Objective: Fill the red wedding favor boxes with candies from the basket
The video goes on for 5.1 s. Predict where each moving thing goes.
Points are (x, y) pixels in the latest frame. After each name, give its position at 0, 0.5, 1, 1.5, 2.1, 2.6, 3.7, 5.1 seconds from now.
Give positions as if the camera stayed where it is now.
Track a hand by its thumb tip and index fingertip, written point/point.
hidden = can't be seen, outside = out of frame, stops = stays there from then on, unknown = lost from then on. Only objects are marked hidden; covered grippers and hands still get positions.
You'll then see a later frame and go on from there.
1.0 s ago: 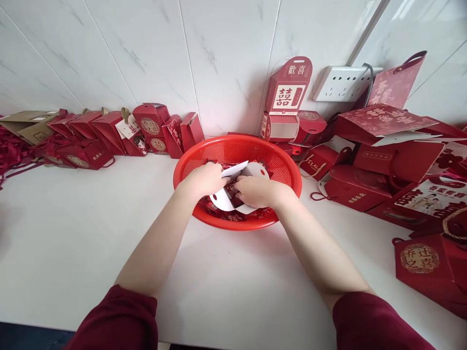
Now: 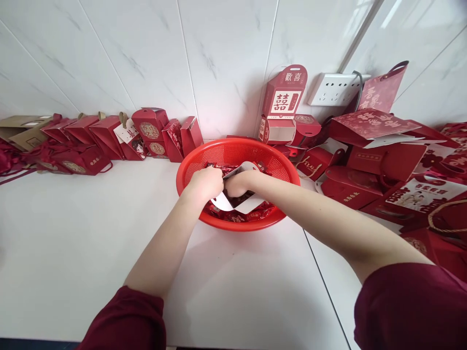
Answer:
red hexagonal favor box with gold emblem: (237, 190) (206, 156) (205, 158) (210, 161) (224, 181) (228, 192) stops
red candy with cream label: hidden hidden hidden (216, 207) (249, 191) (253, 164) (246, 161) hidden
left hand: (220, 183)/(220, 187) (193, 159)/(185, 158) (188, 160)/(179, 161) (191, 163)/(184, 166) (222, 178)/(207, 184) (236, 149)/(235, 161) (236, 164)/(230, 151) (206, 189)/(213, 183)

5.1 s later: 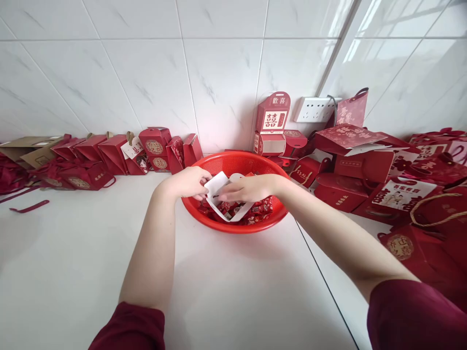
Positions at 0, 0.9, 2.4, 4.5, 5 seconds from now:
red hexagonal favor box with gold emblem: (228, 198) (230, 199) (234, 201) hidden (153, 190)
left hand: (209, 195)/(215, 190) (199, 195)/(216, 200) (226, 197)/(224, 190) unknown

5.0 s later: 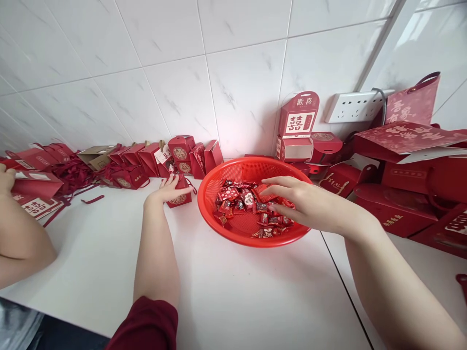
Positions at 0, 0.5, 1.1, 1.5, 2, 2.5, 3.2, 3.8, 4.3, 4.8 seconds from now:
red hexagonal favor box with gold emblem: (177, 192) (178, 182) (166, 114) (175, 126) stops
red candy with white dotted wrapper: (228, 193) (228, 193) (228, 193) (228, 193) (228, 193) (228, 193) (228, 193) (228, 193) (256, 187) (238, 181)
left hand: (189, 191)/(180, 175) (188, 183)/(181, 173) (171, 117)/(162, 106) (186, 132)/(154, 115) (191, 140)/(161, 135) (190, 146)/(164, 138) (205, 192)/(209, 176) (207, 191)/(213, 182) (256, 184)/(257, 179) (230, 176)/(236, 169)
right hand: (272, 204)/(262, 200) (273, 196)/(262, 195) (280, 181)/(270, 184) (280, 180)/(272, 183) (281, 181)/(273, 184) (284, 185)/(278, 186) (275, 208)/(271, 208) (244, 195)/(235, 198) (261, 186)/(256, 191) (252, 179)/(250, 182)

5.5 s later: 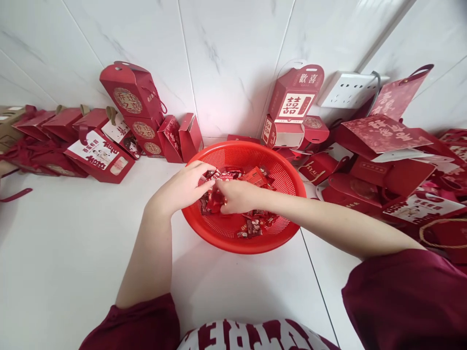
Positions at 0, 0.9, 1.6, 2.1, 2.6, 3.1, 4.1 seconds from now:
flat orange-red candy packet: (255, 178) (257, 187) hidden hidden hidden hidden hidden
left hand: (213, 180)/(218, 172) (219, 184)/(220, 177) (218, 190)/(220, 187) (218, 190)/(219, 185) (219, 190)/(219, 185) (218, 194)/(218, 188) (224, 186)/(226, 189)
right hand: (223, 210)/(216, 195) (239, 180)/(245, 184) (250, 187)/(244, 181) (244, 168)/(243, 172) (255, 196)/(255, 195) (243, 206)/(233, 199) (296, 145)/(294, 159)

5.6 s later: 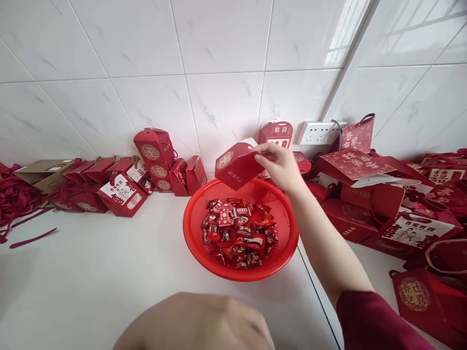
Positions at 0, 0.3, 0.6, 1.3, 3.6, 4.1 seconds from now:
red hexagonal favor box with gold emblem: (239, 165) (268, 236) (250, 211) (239, 218) (172, 168) (151, 162)
left hand: outside (248, 231)/(231, 182) (234, 216)/(232, 213) (234, 227)/(243, 232) (171, 186)/(183, 177) (151, 185)/(158, 176)
right hand: (257, 156)/(251, 153) (292, 205)/(286, 210) (277, 211)/(268, 218) (268, 229)/(263, 239) (243, 183)/(247, 179) (244, 183)/(246, 178)

